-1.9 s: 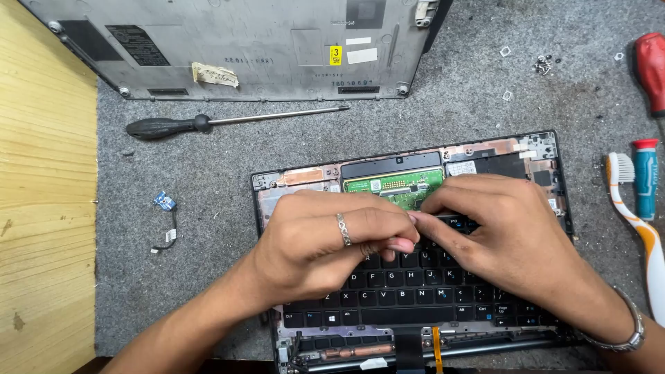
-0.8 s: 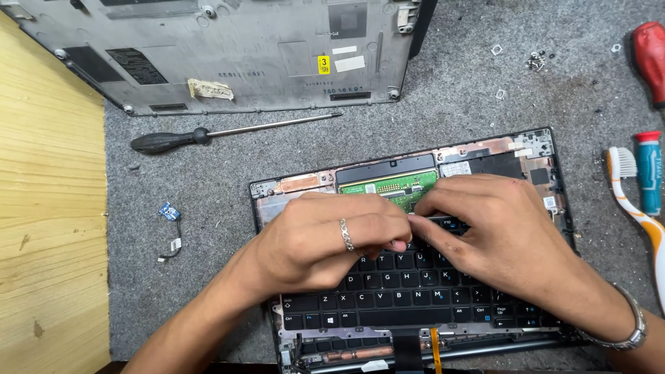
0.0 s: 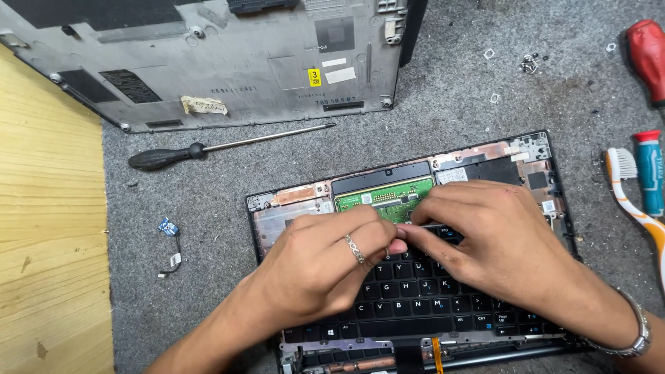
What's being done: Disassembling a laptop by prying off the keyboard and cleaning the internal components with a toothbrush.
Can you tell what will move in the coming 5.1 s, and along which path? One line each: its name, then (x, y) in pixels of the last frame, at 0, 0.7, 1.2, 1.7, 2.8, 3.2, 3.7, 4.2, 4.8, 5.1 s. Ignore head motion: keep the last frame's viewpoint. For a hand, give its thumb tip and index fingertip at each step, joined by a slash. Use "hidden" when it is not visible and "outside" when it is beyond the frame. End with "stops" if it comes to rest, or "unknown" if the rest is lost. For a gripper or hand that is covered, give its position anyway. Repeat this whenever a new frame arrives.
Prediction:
small red precision screwdriver: hidden (342, 237) (339, 213) (331, 172) (346, 224) (353, 226) hidden hidden hidden hidden
left hand: (395, 243)/(389, 246) (358, 249)/(368, 236) (355, 226)/(354, 220) (336, 216)/(350, 201) (364, 237)/(362, 226) (373, 236)/(366, 223) (393, 250)/(394, 219) (394, 246)/(397, 220) (398, 241)/(390, 228) (393, 243)/(395, 236)
right hand: (401, 232)/(427, 232) (401, 242)/(422, 237) (402, 237)/(420, 235) (415, 259)/(424, 242) (400, 240)/(414, 225) (392, 234)/(411, 221) (401, 230)/(417, 222) (405, 214)/(423, 220) (382, 230)/(400, 228) (376, 234)/(400, 233)

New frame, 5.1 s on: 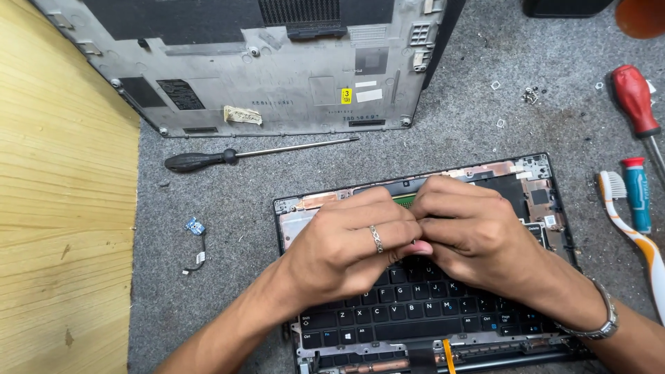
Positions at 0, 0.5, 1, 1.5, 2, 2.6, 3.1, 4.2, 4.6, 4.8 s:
small red precision screwdriver: hidden (384, 203) (610, 111) (615, 97) (399, 182) (491, 207) (493, 207) (491, 211) (482, 209) (481, 209)
left hand: (423, 247)/(424, 242) (385, 206)/(375, 199) (636, 122)/(606, 122) (622, 97)/(608, 97) (392, 170)/(384, 174) (495, 205)/(469, 212) (494, 202)/(474, 210) (483, 211)/(482, 206) (471, 206)/(473, 200) (471, 207)/(475, 203)
right hand: (405, 240)/(423, 241) (405, 255)/(401, 231) (406, 258)/(415, 262) (405, 250)/(412, 253) (481, 210)/(481, 201) (533, 236)/(509, 221) (522, 233)/(524, 231) (520, 235)/(522, 231) (520, 233)/(520, 230) (515, 233)/(519, 231)

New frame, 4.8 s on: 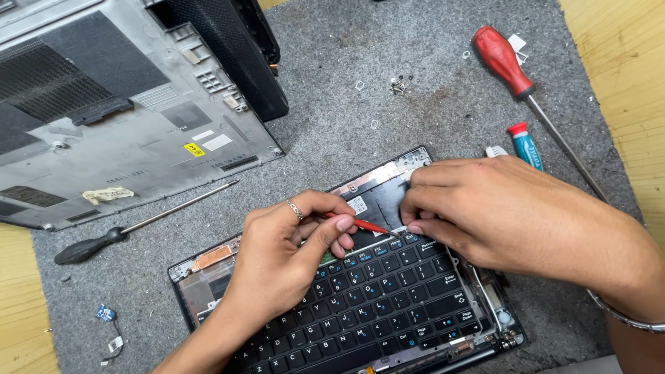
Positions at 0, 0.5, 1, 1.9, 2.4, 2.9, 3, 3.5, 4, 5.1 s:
small red precision screwdriver: (361, 223) (362, 224) (358, 226) (367, 227) (373, 231) (391, 231) (395, 231) (416, 231) (420, 241) hidden
left hand: (349, 224)/(353, 218) (350, 223)/(355, 217) (347, 221)/(348, 220) (351, 227)/(353, 224) (357, 234)/(360, 226) (396, 260)/(393, 247) (402, 259)/(411, 245) (415, 236)/(440, 229) (408, 235)/(429, 233) (413, 252)/(421, 250)
right hand: (414, 232)/(421, 227) (409, 233)/(417, 229) (410, 231)/(422, 227) (408, 222)/(410, 218) (405, 223)/(408, 217) (395, 237)/(418, 237) (414, 229)/(429, 227) (412, 247)/(411, 248) (407, 241)/(410, 248) (399, 252)/(412, 249)

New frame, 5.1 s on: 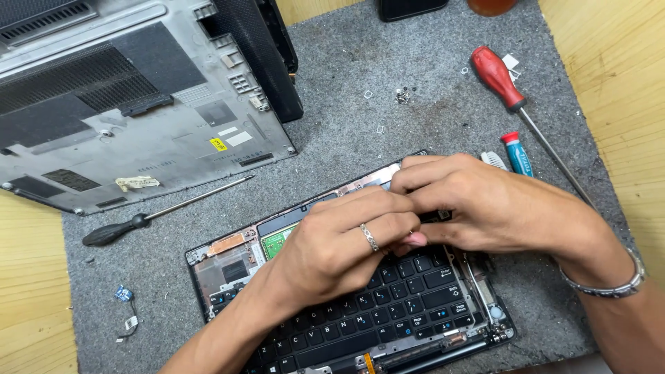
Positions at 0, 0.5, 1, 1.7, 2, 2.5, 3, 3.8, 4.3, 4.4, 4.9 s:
small red precision screwdriver: hidden hidden hidden (392, 213) (378, 189) (406, 136) (445, 107) (439, 110) (421, 108) (421, 108) (412, 107)
left hand: (409, 233)/(416, 233) (429, 230)/(393, 235) (414, 230)/(396, 236) (403, 226)/(385, 220) (385, 196)/(379, 186) (412, 139)/(405, 133) (452, 112)/(459, 107) (441, 110)/(451, 108) (422, 106)/(428, 106) (418, 105)/(427, 106) (413, 101)/(420, 101)
right hand: (397, 239)/(409, 239) (404, 233)/(444, 228) (403, 241)/(415, 235) (400, 234)/(414, 216) (427, 211)/(420, 200) (433, 245)/(436, 220) (429, 332)/(434, 316) (426, 336)/(432, 314) (423, 333)/(428, 315) (421, 333)/(427, 315) (472, 122)/(478, 118)

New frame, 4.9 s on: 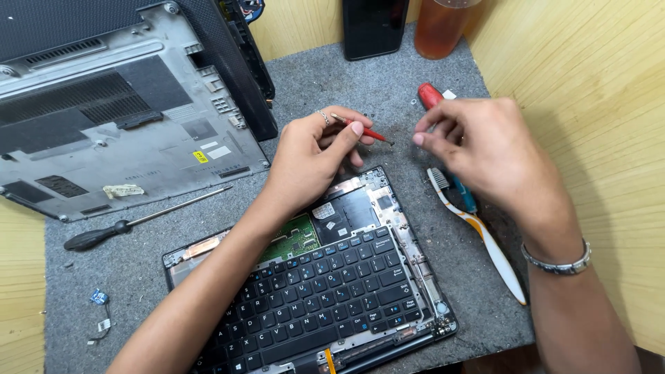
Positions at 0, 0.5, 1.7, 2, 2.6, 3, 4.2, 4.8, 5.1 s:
small red precision screwdriver: (363, 130) (357, 132) (187, 234) (185, 241) (176, 254) (171, 261) (151, 277) (132, 271) (154, 268)
left hand: (362, 125)/(370, 125) (354, 130)/(365, 128) (172, 233)/(194, 226) (176, 244)/(195, 234) (161, 259)/(190, 248) (159, 268)/(186, 254) (140, 287)/(170, 270) (131, 275)/(148, 274) (156, 273)/(163, 271)
right hand: (414, 143)/(419, 140) (381, 155)/(386, 154) (266, 260)/(261, 238) (266, 250)/(269, 244) (263, 258)/(270, 247) (268, 262)/(274, 250) (266, 286)/(254, 245) (260, 310)/(228, 282) (263, 309)/(231, 281)

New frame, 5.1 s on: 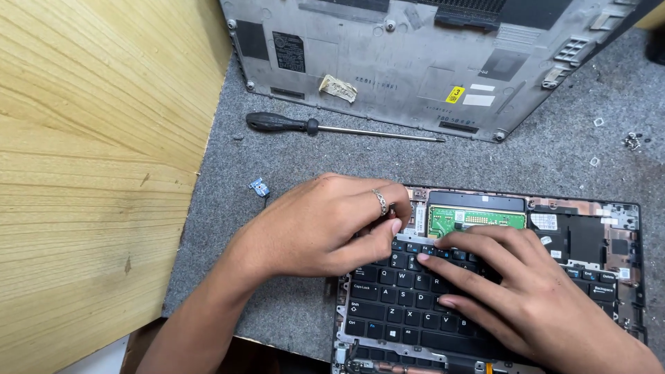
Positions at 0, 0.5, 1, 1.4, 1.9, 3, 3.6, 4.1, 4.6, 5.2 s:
small red precision screwdriver: (391, 215) (396, 226) (404, 233) (435, 240) (435, 247) (433, 224) (423, 230) (431, 224) (429, 241) (439, 245)
left hand: (397, 224)/(397, 222) (396, 232)/(399, 229) (400, 241)/(431, 232) (422, 237)/(458, 241) (427, 248)/(443, 252) (431, 236)/(421, 231) (422, 242)/(414, 242) (430, 241)/(422, 234) (434, 261)/(445, 233) (416, 242)/(453, 244)
right hand: (446, 303)/(426, 258) (448, 303)/(427, 259) (459, 299)/(429, 260) (425, 254)/(428, 243) (413, 257)/(418, 246) (413, 228)/(432, 248) (409, 245)/(412, 241) (416, 232)/(434, 251) (421, 254)/(429, 249) (403, 245)/(411, 242)

